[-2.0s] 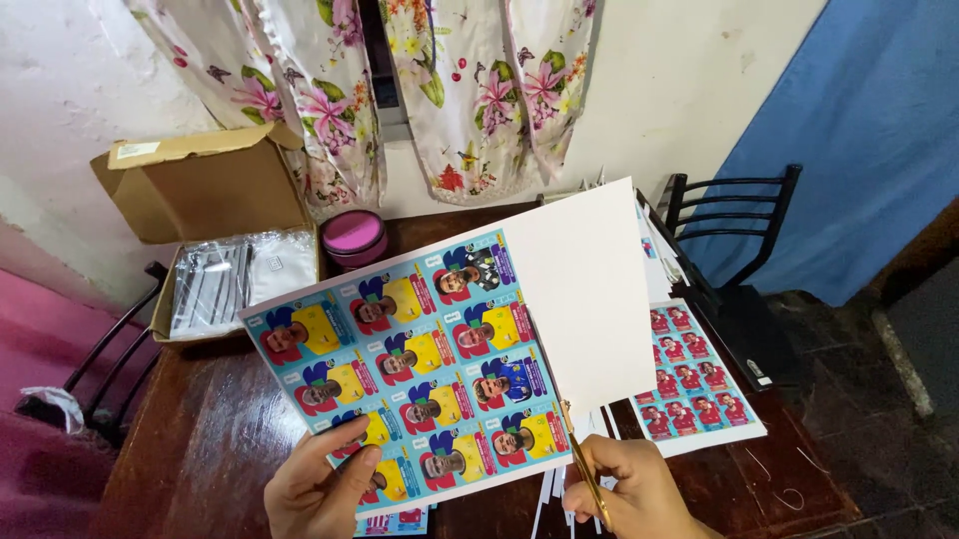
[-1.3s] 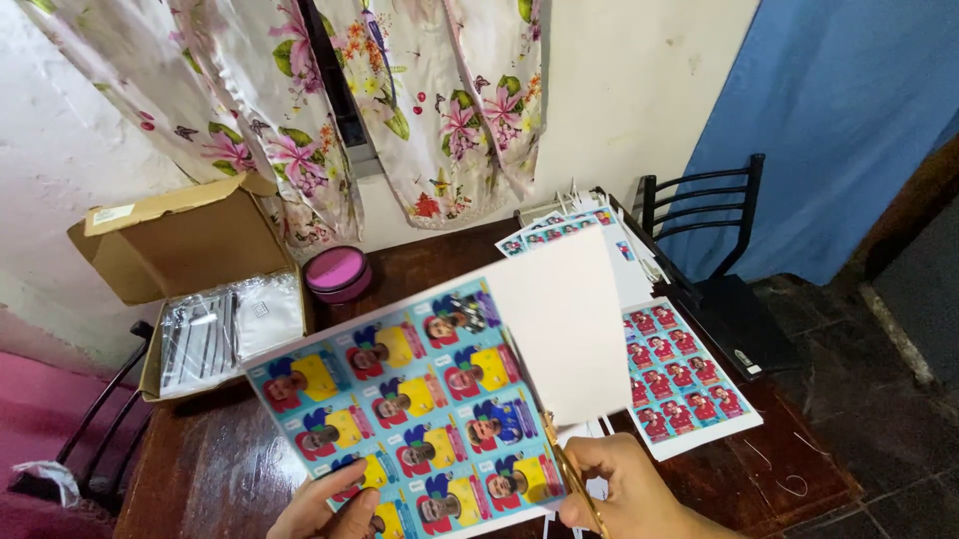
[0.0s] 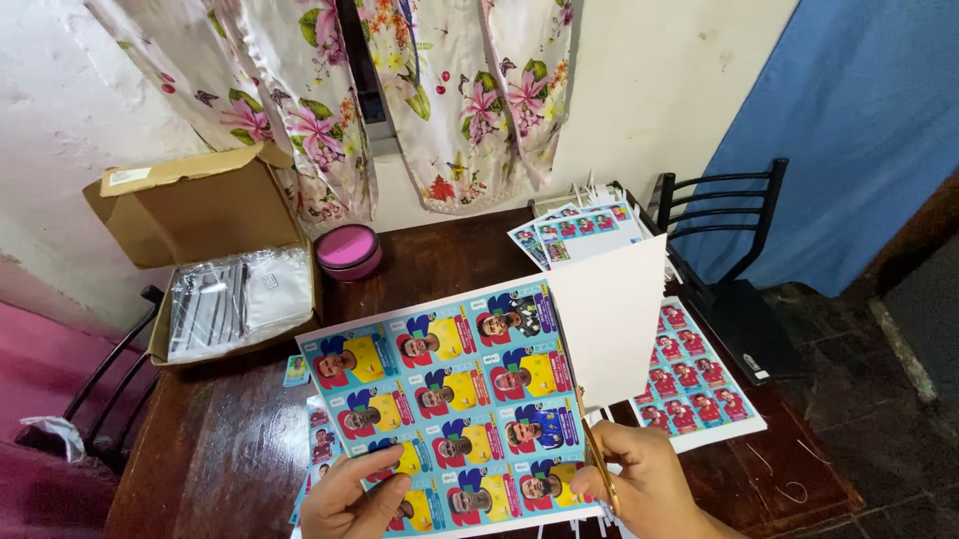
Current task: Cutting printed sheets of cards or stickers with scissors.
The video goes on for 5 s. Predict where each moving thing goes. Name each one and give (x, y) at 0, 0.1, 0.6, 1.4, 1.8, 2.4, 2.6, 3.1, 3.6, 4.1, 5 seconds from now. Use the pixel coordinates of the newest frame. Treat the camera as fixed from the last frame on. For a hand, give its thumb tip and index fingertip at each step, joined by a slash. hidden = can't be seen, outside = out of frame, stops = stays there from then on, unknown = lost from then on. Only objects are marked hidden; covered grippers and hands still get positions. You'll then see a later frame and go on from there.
sticker sheet of yellow-shirted footballers: (450, 413) (450, 411) (451, 417) (530, 267) (519, 279) (509, 339) (514, 330) (468, 303) (447, 312) (449, 324) (449, 326)
gold-handled scissors: (581, 407) (581, 407) (580, 409) (597, 267) (588, 265) (557, 264) (602, 254) (658, 316) (618, 445) stops
large blank white paper offcut: (607, 319) (606, 317) (604, 325) (623, 232) (613, 271) stops
thin white paper strip: hidden hidden hidden hidden hidden hidden hidden (585, 268) (581, 276) (588, 288) (592, 287)
left hand: (400, 483)/(396, 455) (400, 482)/(395, 454) (403, 478)/(399, 450) (502, 299)/(501, 282) (494, 306)/(492, 291) (454, 329)/(458, 320) (420, 333)/(424, 325) (436, 394)/(431, 363) (411, 414)/(403, 379) (413, 425)/(403, 388) (413, 428)/(402, 392)
right hand: (573, 479)/(584, 467) (569, 479)/(586, 470) (576, 474)/(581, 465) (586, 280)/(588, 294) (579, 284)/(584, 299) (572, 311)/(583, 301) (589, 317)/(612, 314) (640, 396)/(640, 394) (626, 538)/(623, 518) outside/(621, 519) outside/(622, 525)

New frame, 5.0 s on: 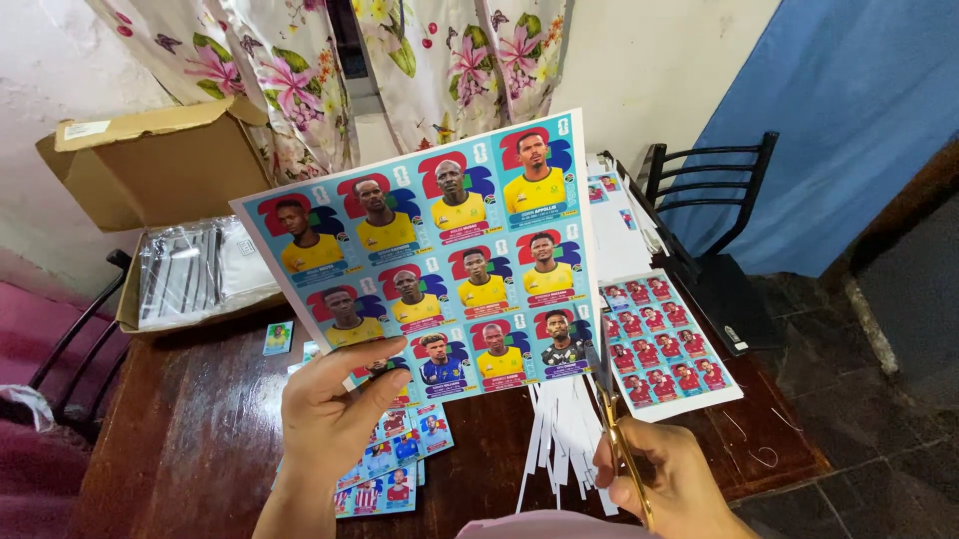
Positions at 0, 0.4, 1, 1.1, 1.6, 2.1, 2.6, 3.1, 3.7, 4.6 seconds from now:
sticker sheet of yellow-shirted footballers: (442, 279) (438, 282) (434, 293) (432, 296) (449, 332) (449, 334) (450, 332) (474, 360) (472, 359) (473, 368)
gold-handled scissors: (607, 401) (600, 396) (590, 394) (587, 394) (592, 391) (593, 399) (591, 394) (605, 366) (602, 372) (599, 375)
thin white paper strip: (587, 240) (577, 239) (566, 264) (561, 267) (573, 307) (574, 311) (573, 311) (599, 328) (596, 322) (594, 331)
left hand: (405, 380)/(394, 344) (402, 380)/(391, 346) (393, 384)/(387, 349) (392, 391)/(387, 355) (410, 420)/(404, 388) (411, 421)/(405, 388) (410, 419)/(405, 388) (423, 440)/(425, 409) stops
right hand: (615, 491)/(609, 472) (594, 483)/(609, 476) (598, 477)/(607, 472) (603, 475)/(605, 470) (588, 455)/(596, 450) (575, 457)/(597, 455) (580, 459)/(595, 453) (608, 437)/(569, 404) (593, 436)/(582, 415) (582, 425)/(583, 422)

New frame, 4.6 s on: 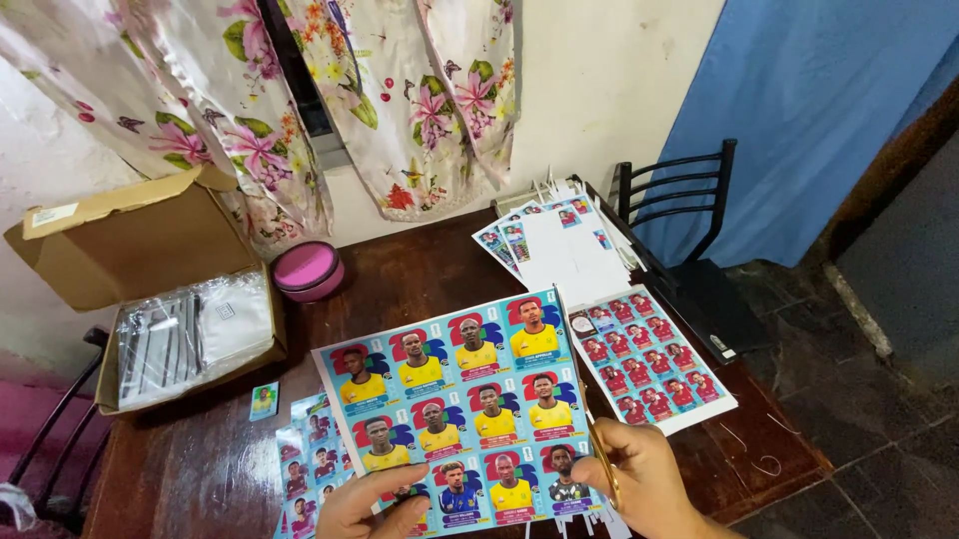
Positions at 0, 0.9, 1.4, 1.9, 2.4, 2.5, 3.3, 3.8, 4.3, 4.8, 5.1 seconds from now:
sticker sheet of yellow-shirted footballers: (462, 416) (466, 408) (435, 359) (368, 346) (375, 350) stops
gold-handled scissors: (587, 412) (513, 283) (556, 282) (560, 431) stops
thin white paper strip: (577, 367) hidden hidden (500, 449) stops
left hand: (423, 503)/(417, 470) (384, 458)/(394, 443) (413, 460)/(408, 429) (364, 454)/(344, 420) (368, 458)/(348, 423) stops
right hand: (574, 469)/(577, 462) (546, 344)/(554, 332) (544, 357)/(554, 353) (583, 515)/(587, 504) (584, 525)/(588, 513) (585, 527)/(588, 513) (589, 531)/(589, 516) (589, 533)/(591, 518) (590, 533)/(592, 520) (592, 533)/(592, 517) (579, 536)/(596, 519)

